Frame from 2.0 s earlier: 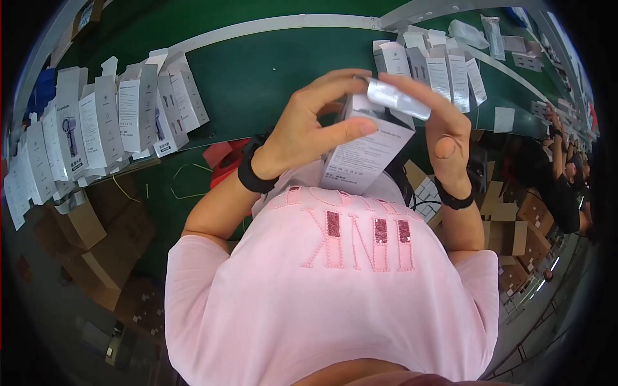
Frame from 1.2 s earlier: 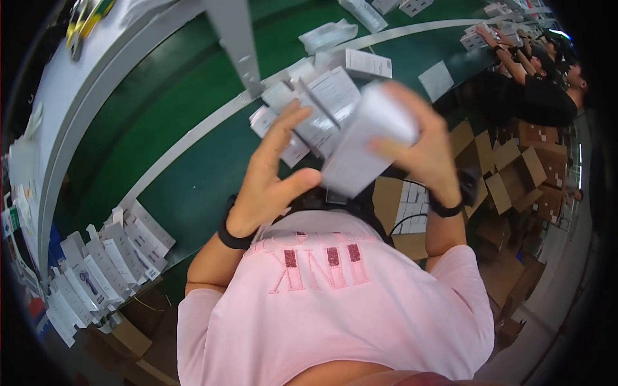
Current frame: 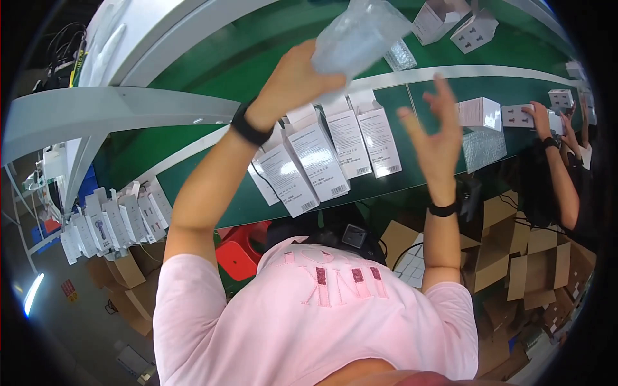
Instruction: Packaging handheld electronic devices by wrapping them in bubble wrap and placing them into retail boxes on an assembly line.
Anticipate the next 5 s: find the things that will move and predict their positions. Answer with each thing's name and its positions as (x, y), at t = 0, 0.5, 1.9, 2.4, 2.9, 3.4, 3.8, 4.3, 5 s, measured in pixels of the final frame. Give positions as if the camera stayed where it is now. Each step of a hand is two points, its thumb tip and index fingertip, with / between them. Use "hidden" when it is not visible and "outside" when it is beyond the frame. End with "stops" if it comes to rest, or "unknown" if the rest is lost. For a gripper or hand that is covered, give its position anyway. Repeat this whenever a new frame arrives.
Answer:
bubble-wrapped blue handheld fan: (359, 41) (304, 172) (291, 206) (213, 148) (136, 207) (132, 230) (150, 218) (157, 208) hidden
white retail box: hidden hidden (214, 187) (190, 209) (177, 230) (169, 239) (153, 216) (162, 219) (157, 229)
small clear accessory bag: hidden hidden hidden (158, 214) (158, 214) (158, 214) (194, 193) (230, 174) (130, 223)
left hand: (340, 81)/(333, 56) (308, 207)/(321, 150) (204, 184)/(216, 177) (197, 239)/(182, 199) (187, 261)/(174, 220) (163, 267)/(182, 224) (172, 235)/(159, 197) (164, 223)/(158, 207) (160, 245)/(152, 207)
right hand: (402, 111)/(436, 77) (338, 190)/(304, 174) (277, 164)/(275, 158) (188, 100)/(189, 92) (97, 187)/(95, 177) (117, 206)/(114, 197) (145, 221)/(142, 214) (215, 174)/(215, 165) (119, 232)/(115, 227)

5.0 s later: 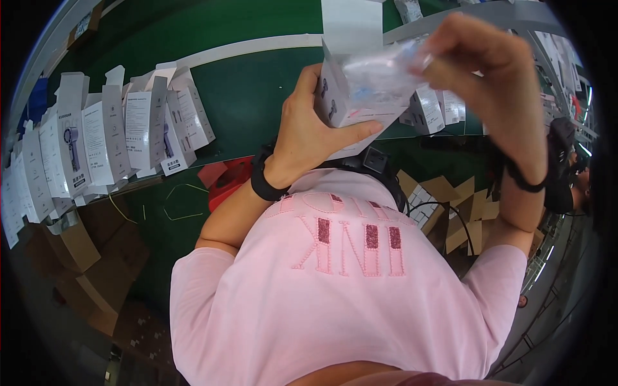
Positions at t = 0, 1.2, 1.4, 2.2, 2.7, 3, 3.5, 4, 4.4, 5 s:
white retail box: (355, 106) (374, 128) (378, 141) (382, 142) (385, 145) (380, 145) (391, 143) (507, 103) (485, 93) (485, 93)
bubble-wrapped blue handheld fan: (409, 12) (409, 12) (409, 12) (409, 12) (409, 12) (409, 12) (409, 12) (409, 12) (436, 16) (454, 71)
left hand: (377, 130)/(338, 72) (373, 158)/(345, 73) (377, 155)/(381, 106) (395, 144)/(383, 88) (393, 146)/(397, 94) (392, 141)/(389, 95) (387, 139)/(396, 108) (328, 11)/(351, 1) (348, 34)/(350, 13) (402, 117)/(393, 83)
right hand: (421, 73)/(428, 61) (406, 108)/(408, 48) (404, 125)/(387, 58) (412, 126)/(400, 102) (419, 131)/(402, 106) (408, 137)/(391, 109) (408, 139)/(419, 81) (514, 102)/(528, 107) (494, 87)/(508, 88) (428, 104)/(425, 90)

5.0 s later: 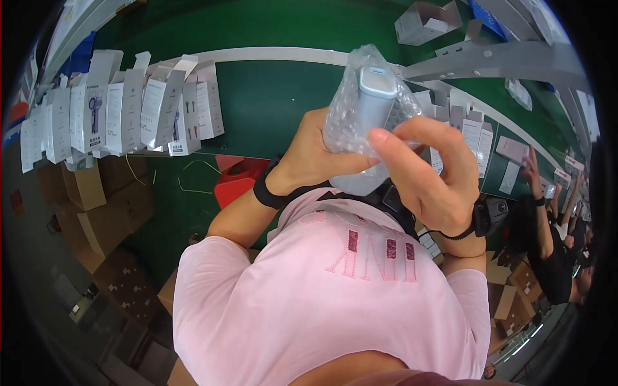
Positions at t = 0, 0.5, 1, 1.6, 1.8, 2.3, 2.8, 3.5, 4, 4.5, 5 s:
bubble-wrapped blue handheld fan: (367, 118) outside outside outside outside hidden hidden hidden hidden hidden hidden
white retail box: (425, 24) (425, 24) (425, 24) (434, 24) (414, 105) (436, 149) (424, 145) stops
white retail box: hidden (460, 39) (460, 39) (438, 35) (457, 67) (486, 152) (494, 162) stops
bubble-wrapped blue handheld fan: hidden hidden hidden hidden outside outside (245, 44) (345, 151) (339, 144) (367, 161) (368, 193)
left hand: (374, 158)/(376, 118) outside outside (389, 31)/outside (361, 77)/(337, 47) (402, 120)/(374, 88) (266, 55)/(237, 51) (339, 188)/(360, 125) (274, 146)/(364, 174) (294, 164)/(349, 128) (312, 184)/(354, 146)
right hand: (398, 150)/(379, 135) (424, 117)/(435, 86) (460, 173)/(465, 162) (449, 55)/(451, 44) (526, 86)/(528, 85) (484, 141)/(491, 125) (489, 159)/(491, 125) (388, 160)/(365, 145) (388, 156)/(395, 132) (377, 202)/(388, 175) (382, 216)/(382, 221)

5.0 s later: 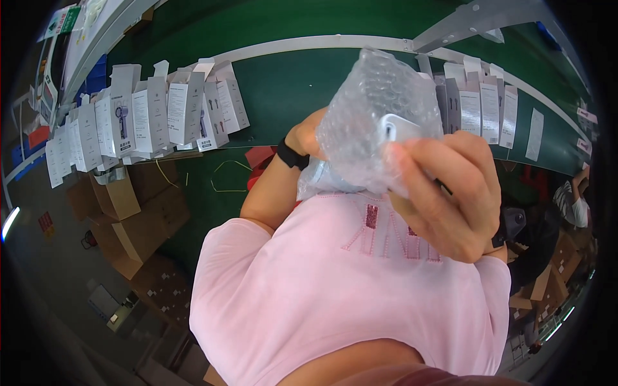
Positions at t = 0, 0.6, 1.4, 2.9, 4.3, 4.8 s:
white retail box: (435, 104) (435, 104) (435, 104) (390, 126) (331, 104) (279, 117)
bubble-wrapped blue handheld fan: (372, 125) (381, 103) (444, 139) (494, 84) (333, 92) (251, 89)
left hand: (338, 157)/(373, 119) (351, 104)/(418, 128) (402, 101)/(428, 125) (409, 137)/(372, 95) (317, 84)/(333, 86) (245, 95)/(266, 109)
right hand: (401, 167)/(394, 160) (430, 94)/outside (514, 85)/(484, 40) (543, 60)/(529, 40) (378, 89)/(363, 76) (391, 99)/(400, 89)

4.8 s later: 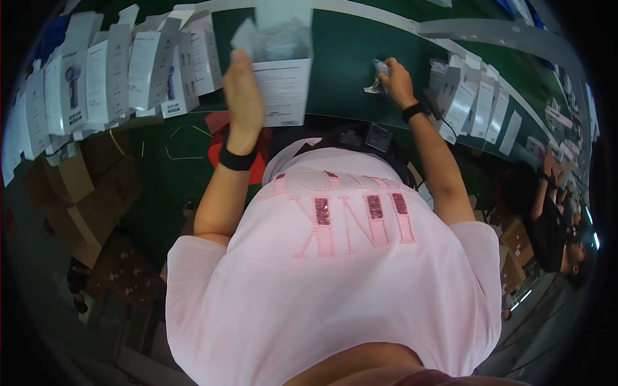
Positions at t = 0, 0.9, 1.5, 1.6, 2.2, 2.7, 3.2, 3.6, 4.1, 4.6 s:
white retail box: (280, 82) (370, 112) (387, 140) (388, 137) (517, 152) (498, 126) (528, 139) stops
bubble-wrapped blue handheld fan: outside outside outside outside outside outside (490, 81) (511, 106) (540, 130) (493, 150)
left hand: (237, 51)/(256, 71) (357, 66)/(367, 67) (381, 119)/(382, 87) (383, 114)/(382, 80) outside outside (407, 18)/(423, 21) (388, 43)/(426, 52) (348, 41)/(367, 12) (426, 75)/(392, 53)
right hand: (380, 75)/(390, 66) (411, 98)/(387, 92) (422, 111)/(402, 85) (421, 110)/(402, 88) (531, 171)/(545, 156) (501, 126)/(515, 132) (514, 140)/(542, 128) (491, 102)/(521, 76) (511, 166)/(549, 69) (508, 147)/(504, 130)

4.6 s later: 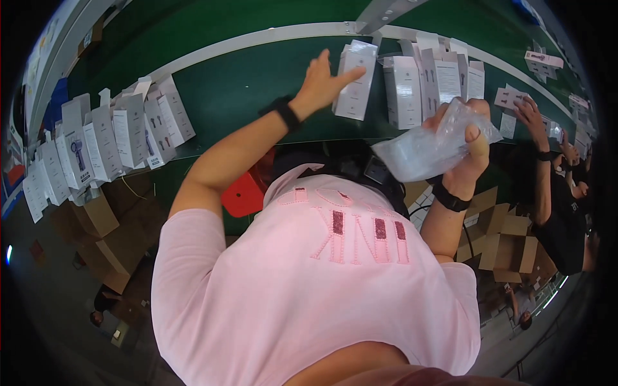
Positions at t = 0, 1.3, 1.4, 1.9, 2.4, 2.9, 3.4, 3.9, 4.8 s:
bubble-wrapped blue handheld fan: (435, 145) (483, 65) (442, 68) (321, 119) (225, 134) (199, 115) hidden hidden hidden
white retail box: (355, 80) (354, 108) (340, 115) (280, 153) (284, 156) (216, 133) (260, 149) (260, 184) (279, 165)
small clear accessory bag: hidden (352, 52) (352, 52) (352, 52) (352, 52) (358, 53) (204, 78) hidden hidden
left hand: (364, 75)/(333, 62) (353, 135)/(331, 64) (352, 152)/(323, 75) (292, 139)/(292, 96) (256, 101)/(289, 101) (182, 122)/(200, 102) (202, 93)/(254, 89) (247, 191)/(266, 122) (259, 174)/(258, 121)
right hand: (461, 133)/(458, 112) (561, 115)/(565, 101) (548, 116)/(557, 95) (413, 73)/(387, 6) (271, 101)/(272, 66) (363, 40)/(380, 42) (240, 55)/(237, 28) (290, 182)/(282, 180) (296, 132)/(303, 73)

